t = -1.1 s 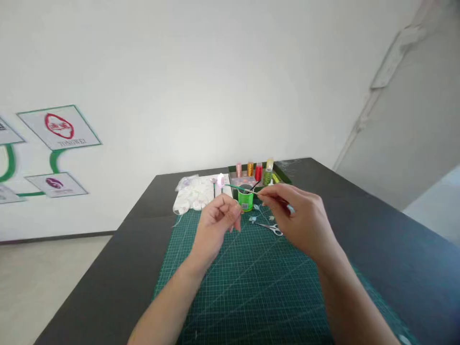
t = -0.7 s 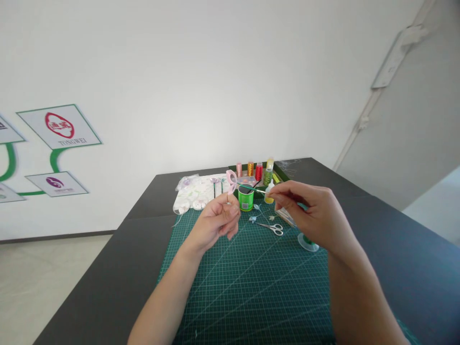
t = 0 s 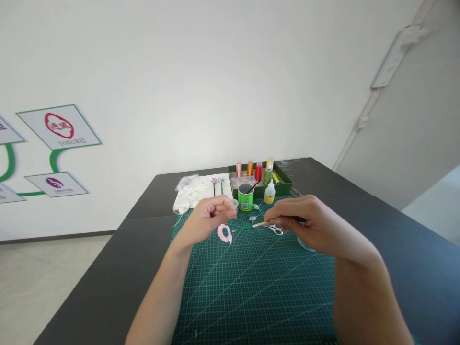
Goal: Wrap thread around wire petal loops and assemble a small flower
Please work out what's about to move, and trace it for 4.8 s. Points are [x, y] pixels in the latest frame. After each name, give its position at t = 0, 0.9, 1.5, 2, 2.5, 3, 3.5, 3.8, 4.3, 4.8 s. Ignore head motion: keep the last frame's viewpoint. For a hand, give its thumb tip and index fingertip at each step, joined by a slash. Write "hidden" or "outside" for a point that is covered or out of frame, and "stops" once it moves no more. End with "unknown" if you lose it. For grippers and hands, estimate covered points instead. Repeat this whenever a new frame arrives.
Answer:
pink petal flower on a green thread-wrapped stem: [241, 229] [243, 213] [242, 199] [239, 192] [238, 193] [238, 203] [237, 199] [239, 198] [241, 205] [243, 200]
left hand: [239, 212]/[230, 219] [237, 207]/[232, 217] [246, 215]/[242, 227] [258, 224]/[253, 234] [259, 224]/[254, 234] [256, 225]/[249, 231] [251, 220]/[245, 226] [251, 216]/[244, 223] [245, 215]/[237, 222] [248, 215]/[239, 224]
right hand: [272, 217]/[267, 229] [276, 212]/[269, 222] [273, 205]/[262, 206] [275, 199]/[266, 200] [275, 195]/[265, 203] [271, 201]/[266, 210] [271, 202]/[252, 191] [277, 203]/[247, 195] [277, 208]/[251, 207] [260, 205]/[252, 216]

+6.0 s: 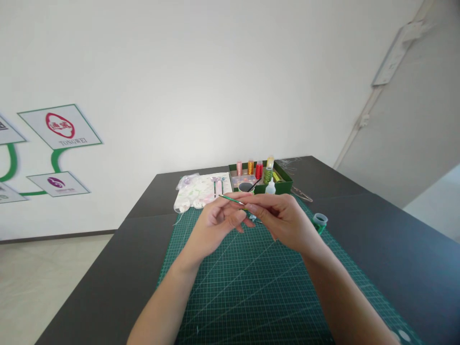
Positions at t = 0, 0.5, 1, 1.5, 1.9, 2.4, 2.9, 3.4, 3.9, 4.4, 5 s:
pink petal flower on a green thread-wrapped stem: [231, 199] [231, 196] [227, 200] [225, 197] [225, 197] [224, 198] [226, 196] [220, 194] [218, 193] [222, 197] [228, 193]
left hand: [250, 213]/[253, 198] [243, 207]/[238, 209] [235, 202]/[225, 224] [233, 200]/[217, 227] [233, 200]/[229, 216] [233, 201]/[235, 204] [233, 202]/[235, 202] [227, 195]/[229, 197] [228, 195]/[231, 199] [230, 197]/[234, 203] [234, 195]/[237, 198]
right hand: [245, 204]/[228, 204] [245, 203]/[234, 206] [243, 206]/[237, 214] [238, 207]/[237, 207] [241, 204]/[238, 208] [245, 204]/[238, 206] [240, 199]/[239, 204] [239, 201]/[235, 205] [238, 208]/[226, 199] [240, 201]/[237, 207] [245, 197]/[241, 201]

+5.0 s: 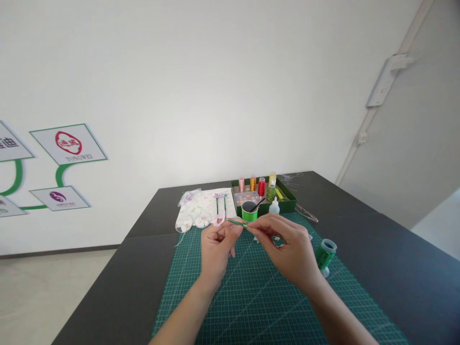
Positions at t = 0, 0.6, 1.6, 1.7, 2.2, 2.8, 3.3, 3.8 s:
pink petal flower on a green thread-wrapped stem: [235, 222] [253, 204] [260, 268] [260, 270] [264, 253] [263, 225] [272, 245] [293, 317]
left hand: [242, 225]/[244, 227] [256, 237]/[261, 244] [244, 230]/[240, 239] [244, 231]/[241, 240] [243, 233]/[245, 243] [257, 251]/[257, 260] [286, 304]/[283, 307] unknown
right hand: [253, 227]/[249, 232] [273, 213]/[270, 216] [277, 257]/[280, 269] [276, 260]/[280, 272] [285, 252]/[284, 262] [285, 234]/[280, 239] [305, 257]/[297, 261] outside/[335, 340]

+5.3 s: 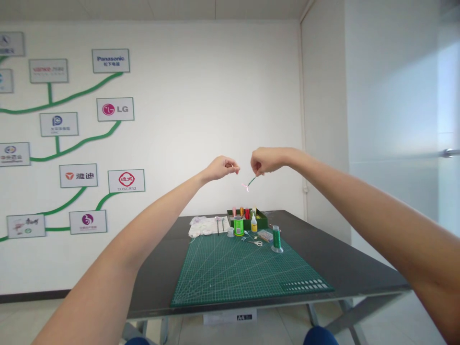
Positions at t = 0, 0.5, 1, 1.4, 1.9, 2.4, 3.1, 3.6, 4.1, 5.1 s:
pink petal flower on a green thread-wrapped stem: [252, 181] [250, 156] [244, 146] [248, 145] [248, 151] [246, 170] [250, 173] [243, 160] [239, 159] [220, 205]
left hand: [241, 171]/[238, 175] [249, 165]/[244, 171] [252, 160]/[246, 167] [259, 163]/[253, 169] [260, 168]/[254, 173] [249, 170]/[244, 174] [242, 166]/[238, 170] [241, 164]/[240, 169] [243, 169]/[241, 175] [224, 197]/[224, 200]
right hand: [259, 177]/[259, 179] [259, 155]/[254, 154] [254, 144]/[252, 147] [258, 145]/[258, 149] [255, 155]/[259, 156] [254, 171]/[256, 171] [259, 165]/[255, 167] [252, 154]/[249, 155] [247, 157]/[247, 159] [228, 203]/[232, 201]

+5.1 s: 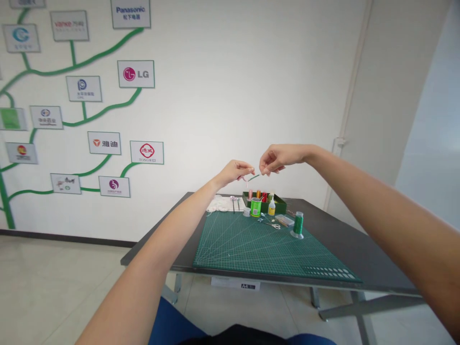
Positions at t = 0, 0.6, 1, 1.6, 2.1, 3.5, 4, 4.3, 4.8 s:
pink petal flower on a green thread-wrapped stem: [252, 178] [269, 164] [268, 154] [266, 148] [268, 153] [258, 190] [258, 194] [256, 200] [258, 199]
left hand: [257, 171]/[254, 175] [270, 163]/[268, 169] [278, 158]/[277, 164] [279, 158]/[276, 165] [279, 165]/[275, 171] [259, 188]/[258, 194] [258, 191]/[258, 197] stops
right hand: [263, 176]/[265, 176] [279, 163]/[275, 163] [279, 153]/[275, 155] [273, 152]/[275, 153] [275, 159]/[278, 158] [265, 186]/[266, 190] [266, 190]/[265, 194] [266, 196]/[264, 200] [271, 196]/[268, 200]

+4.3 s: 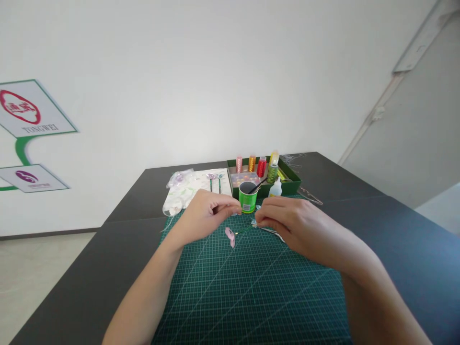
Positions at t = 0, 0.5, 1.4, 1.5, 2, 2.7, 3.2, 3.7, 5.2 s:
pink petal flower on a green thread-wrapped stem: [242, 230] [248, 224] [245, 199] [246, 198] [250, 196] [251, 194] [250, 200] [247, 231] [261, 217]
left hand: [242, 207]/[237, 219] [243, 210]/[241, 223] [257, 219]/[259, 227] [260, 222]/[261, 229] [261, 220]/[262, 227] [260, 221]/[264, 227] [265, 218]/[264, 227] [265, 229]/[257, 232] [247, 223]/[249, 223]
right hand: [267, 219]/[261, 231] [280, 216]/[272, 227] [277, 201]/[268, 207] [277, 200]/[268, 205] [281, 197]/[272, 202] [283, 196]/[273, 203] [281, 199]/[277, 210] [280, 218]/[273, 231] [283, 216]/[278, 224]

